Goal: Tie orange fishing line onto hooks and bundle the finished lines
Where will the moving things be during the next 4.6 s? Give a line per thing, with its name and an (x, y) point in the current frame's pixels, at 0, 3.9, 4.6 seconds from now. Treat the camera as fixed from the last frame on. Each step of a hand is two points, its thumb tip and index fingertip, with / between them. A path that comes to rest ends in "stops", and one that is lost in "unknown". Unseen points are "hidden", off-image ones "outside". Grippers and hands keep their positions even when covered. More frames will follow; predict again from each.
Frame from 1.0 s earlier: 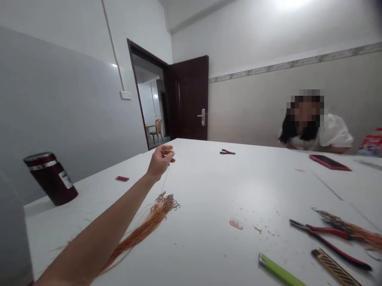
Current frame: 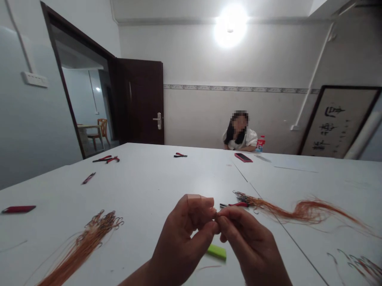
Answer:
left hand: (217, 226)/(214, 208) (219, 222)/(211, 217) (218, 221)/(211, 209)

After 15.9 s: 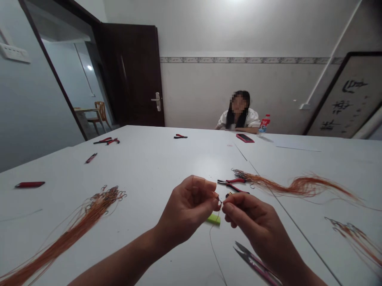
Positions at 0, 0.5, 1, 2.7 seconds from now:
left hand: (218, 203)/(214, 192) (223, 211)/(219, 203) (217, 202)/(213, 195) (213, 202)/(211, 197)
right hand: (224, 206)/(222, 210) (226, 203)/(225, 219) (222, 204)/(221, 210) (215, 211)/(212, 220)

